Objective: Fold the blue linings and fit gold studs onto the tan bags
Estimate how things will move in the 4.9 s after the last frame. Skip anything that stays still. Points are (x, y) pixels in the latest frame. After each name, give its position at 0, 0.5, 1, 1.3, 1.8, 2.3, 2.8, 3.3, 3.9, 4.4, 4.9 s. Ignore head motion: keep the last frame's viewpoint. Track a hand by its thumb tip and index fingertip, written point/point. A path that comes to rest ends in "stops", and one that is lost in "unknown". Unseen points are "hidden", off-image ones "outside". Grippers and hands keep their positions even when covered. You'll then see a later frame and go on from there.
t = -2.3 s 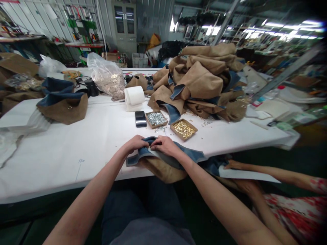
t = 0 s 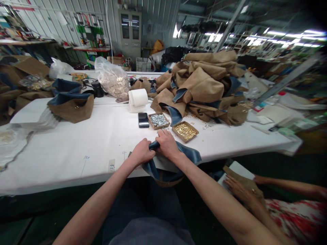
tan bag with blue lining: (166, 164) (166, 164) (167, 166) (167, 166) (166, 165) (164, 166) (167, 172) (164, 165) (163, 170) (165, 172) (172, 163)
left hand: (152, 152)/(152, 151) (153, 153)/(153, 150) (153, 154)/(154, 149) (153, 158)/(153, 153) (156, 170)/(158, 156) (157, 177)/(157, 159) (155, 173)/(158, 164) (152, 171)/(160, 163) (153, 174)/(161, 168) (153, 174)/(163, 168) (169, 169)/(173, 161)
right hand: (155, 143)/(158, 144) (156, 146)/(153, 144) (156, 148)/(155, 148) (158, 149)/(156, 149) (159, 153)/(158, 153) (163, 160)/(158, 157) (161, 160)/(158, 160) (166, 159)/(161, 155) (165, 164)/(162, 160) (168, 167)/(165, 164) (174, 157)/(173, 158)

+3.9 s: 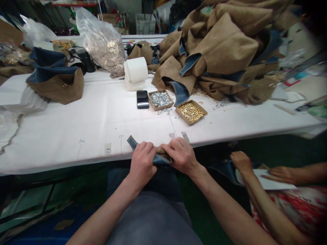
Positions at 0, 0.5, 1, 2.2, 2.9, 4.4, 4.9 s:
tan bag with blue lining: (161, 157) (163, 159) (171, 150) (175, 152) (175, 153) (175, 168) (171, 175)
left hand: (150, 161)/(159, 155) (150, 160)/(161, 155) (167, 157)/(172, 148) (194, 114)/(190, 109) (192, 112)/(191, 113) (179, 151)/(180, 149) (174, 154)/(178, 154)
right hand: (164, 150)/(160, 146) (166, 154)/(163, 151) (175, 144)/(173, 144) (181, 136)/(181, 138) (181, 135)/(180, 137) (186, 156)/(182, 149) (183, 160)/(179, 154)

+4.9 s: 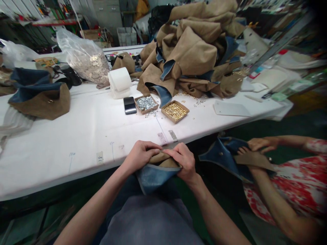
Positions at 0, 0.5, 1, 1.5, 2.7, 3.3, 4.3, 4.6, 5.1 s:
tan bag with blue lining: (158, 171) (160, 175) (160, 181) (158, 182) (164, 179) (166, 176) (162, 152) (158, 145) (159, 138)
left hand: (159, 151)/(163, 151) (159, 155)/(166, 153) (159, 159)/(168, 158) (156, 158)/(167, 158) (160, 168)/(167, 151) (167, 166)/(174, 159) (154, 158)/(136, 134) (142, 142)/(137, 138) (136, 134)/(134, 136)
right hand: (168, 155)/(163, 150) (170, 157)/(165, 153) (171, 159)/(165, 155) (172, 159)/(165, 154) (176, 157)/(168, 151) (175, 156)/(170, 150) (159, 128)/(156, 130) (148, 121)/(147, 120) (146, 139)/(148, 131)

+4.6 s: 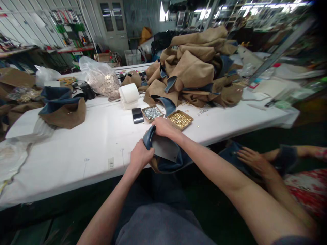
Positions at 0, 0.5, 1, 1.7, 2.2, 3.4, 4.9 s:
tan bag with blue lining: (166, 151) (167, 145) (167, 145) (167, 144) (166, 145) (165, 144) (163, 143)
left hand: (151, 148)/(146, 144) (145, 140)/(143, 143) (150, 141)/(142, 134) (145, 145)/(142, 129) (143, 142)/(142, 138) (143, 140)/(141, 137) (140, 138)/(138, 139)
right hand: (156, 128)/(154, 128) (154, 146)/(156, 138) (152, 152)/(153, 138) (152, 152)/(151, 138) (153, 152)/(151, 139) (152, 142)/(150, 138) (155, 140)/(155, 138)

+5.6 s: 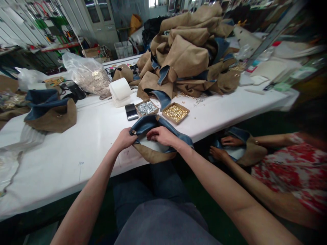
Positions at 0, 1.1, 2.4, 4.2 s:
tan bag with blue lining: (158, 140) (160, 143) (159, 144) (154, 148)
left hand: (135, 137)/(134, 137) (144, 141)/(138, 136) (135, 144)/(134, 145) unknown
right hand: (150, 140)/(146, 137) (144, 138)/(145, 135) (145, 142)/(141, 142) (137, 136)/(136, 139)

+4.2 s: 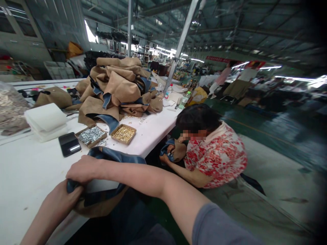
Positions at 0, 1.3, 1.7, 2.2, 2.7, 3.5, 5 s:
tan bag with blue lining: (105, 182) (114, 202) (119, 218) (113, 229) (123, 180) (126, 172) (131, 212)
right hand: (77, 176)/(75, 181) (116, 179)/(106, 176) (126, 194)/(113, 190) (117, 200)/(104, 192) (127, 169)/(123, 168) (130, 160)/(127, 157) (137, 181)/(131, 178)

